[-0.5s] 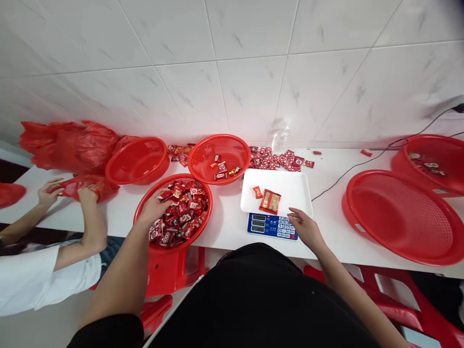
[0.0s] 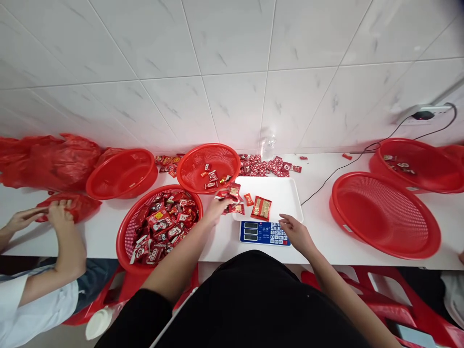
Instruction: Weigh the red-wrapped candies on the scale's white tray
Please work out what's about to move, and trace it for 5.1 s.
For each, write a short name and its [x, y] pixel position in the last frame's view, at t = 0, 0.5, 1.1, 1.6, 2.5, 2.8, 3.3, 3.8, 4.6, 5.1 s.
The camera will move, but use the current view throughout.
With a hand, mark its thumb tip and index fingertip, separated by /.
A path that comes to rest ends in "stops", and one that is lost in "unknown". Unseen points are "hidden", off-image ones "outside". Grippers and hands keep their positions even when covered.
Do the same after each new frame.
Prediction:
handful of red-wrapped candies: [228, 193] [233, 188] [266, 231] [254, 226] [236, 231] [240, 229] [252, 244] [235, 241] [247, 241] [235, 234]
small bunch of red candies: [236, 208] [246, 205] stops
left hand: [234, 199]/[231, 193] [242, 190]/[238, 186] [273, 250]/[278, 238] [262, 226]/[260, 219] [240, 231]/[239, 227] [244, 229]/[243, 226] [258, 252]/[258, 243] [244, 242]/[240, 237] [249, 226]/[251, 230] [238, 229]/[237, 225]
right hand: [281, 222]/[278, 216] [284, 224]/[282, 218] [268, 234]/[263, 226] [274, 211]/[271, 207] [259, 199]/[260, 188] [278, 202]/[290, 182] [256, 247]/[252, 240] [269, 243]/[267, 242] [254, 237]/[254, 236] [247, 217]/[251, 201]

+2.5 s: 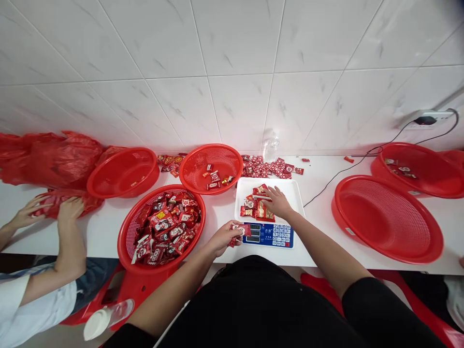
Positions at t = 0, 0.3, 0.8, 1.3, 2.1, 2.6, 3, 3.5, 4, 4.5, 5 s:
large red and gold snack packet: [265, 211] [265, 211] [265, 211] [265, 211] [265, 211] [265, 211] [265, 211] [265, 211] [265, 211] [265, 211] [253, 204]
handful of red-wrapped candies: [240, 233] [244, 231] [256, 246] [239, 243] [250, 243] [238, 236] [234, 236] [234, 234] [241, 235] [244, 235] [231, 239]
small bunch of red candies: [248, 207] [248, 207] [248, 207] [248, 207] [248, 207] [248, 207] [249, 204] [250, 204] [327, 191] [361, 215] [361, 215]
left hand: [244, 232]/[243, 229] [248, 231]/[246, 227] [262, 254]/[262, 245] [248, 243]/[243, 238] [253, 228]/[255, 232] [242, 231]/[241, 227] [237, 230]/[235, 226] [237, 229]/[235, 225] [245, 229]/[242, 226] [249, 229]/[245, 226] [235, 232]/[231, 228]
right hand: [262, 200]/[263, 190] [282, 204]/[295, 185] [260, 249]/[255, 242] [273, 245]/[271, 245] [258, 239]/[258, 238] [251, 219]/[254, 202] [244, 214]/[245, 200] [251, 206]/[244, 200] [323, 192]/[327, 181] [286, 208]/[292, 195] [255, 210]/[249, 198]

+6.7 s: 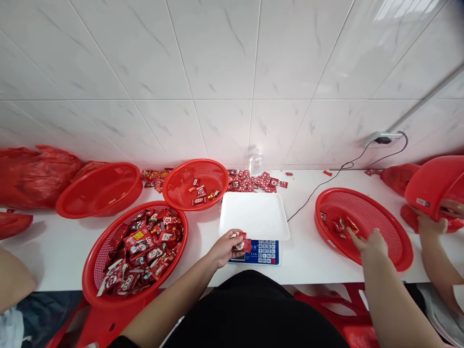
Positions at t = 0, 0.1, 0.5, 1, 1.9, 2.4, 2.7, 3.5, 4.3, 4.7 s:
handful of red-wrapped candies: [241, 245] [244, 237] [242, 218] [242, 220] [249, 219] stops
left hand: [245, 236]/[242, 234] [247, 231]/[243, 229] [244, 212]/[239, 208] [242, 223]/[239, 210] [174, 248]/[173, 239] [184, 242]/[178, 230] [183, 240]/[181, 234] [244, 229]/[243, 222] [238, 227]/[239, 212] [232, 222]/[234, 212]

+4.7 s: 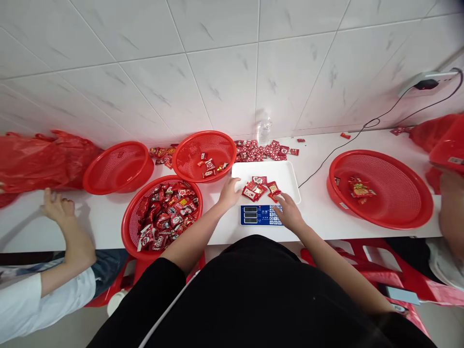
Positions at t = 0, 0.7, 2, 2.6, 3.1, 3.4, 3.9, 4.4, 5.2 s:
red packet with yellow patch: hidden [186, 203] [177, 185] [236, 178] [252, 177] stops
small orange-red candy: [275, 197] [274, 196] [274, 196] [274, 196] [274, 196] [274, 196] [265, 196] stops
left hand: [240, 189]/[241, 180] [188, 212]/[182, 202] [180, 191]/[174, 186] [240, 180]/[236, 176] [243, 181]/[242, 175] [233, 194]/[233, 189] [237, 204]/[238, 201] [241, 214]/[241, 213] [242, 197]/[239, 197]
right hand: [275, 207]/[273, 197] [278, 209]/[274, 204] [275, 215]/[270, 209] [277, 217]/[272, 211] [280, 214]/[276, 208] [277, 206]/[275, 198] [273, 210]/[270, 205] [273, 222]/[267, 216] [275, 223]/[270, 217]

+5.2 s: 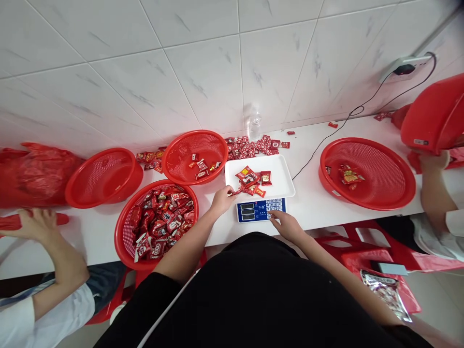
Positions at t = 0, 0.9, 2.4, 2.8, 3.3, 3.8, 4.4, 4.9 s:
red packet with yellow patch: [246, 175] [246, 175] [246, 175] [246, 175] [247, 176] [243, 175] [243, 184] [229, 177]
red candy with white label: [236, 192] [227, 212] [240, 225] [256, 211] [279, 210] [274, 184] [258, 175] [254, 174]
left hand: [237, 196]/[235, 196] [233, 216]/[228, 216] [243, 226]/[242, 225] [261, 213]/[261, 209] [252, 196]/[258, 174] [246, 178]/[247, 170] [247, 195]/[244, 185] [238, 181]/[237, 175]
right hand: [272, 219]/[267, 213] [263, 209]/[261, 198] [263, 220]/[259, 215] [259, 223]/[252, 206] [273, 216]/[268, 211] [268, 190]/[266, 183] [253, 180]/[256, 171] [254, 177]/[252, 177]

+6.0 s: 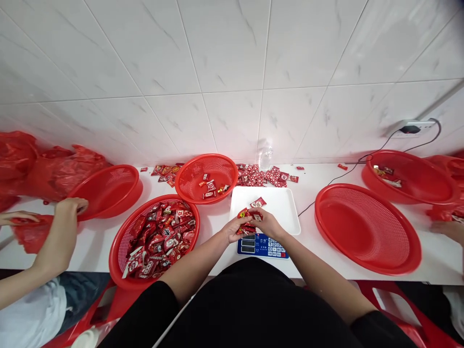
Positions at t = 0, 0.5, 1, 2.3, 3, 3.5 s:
red packet with yellow patch: [238, 213] [231, 213] [234, 218] [343, 235] stops
square red candy packet: [258, 203] [258, 203] [258, 208] [384, 228] [261, 209] [261, 209]
right hand: [250, 219]/[248, 211] [263, 221]/[259, 214] [259, 213]/[261, 207] [372, 224]/[365, 220] [263, 220]/[266, 205] [256, 228]/[260, 215]

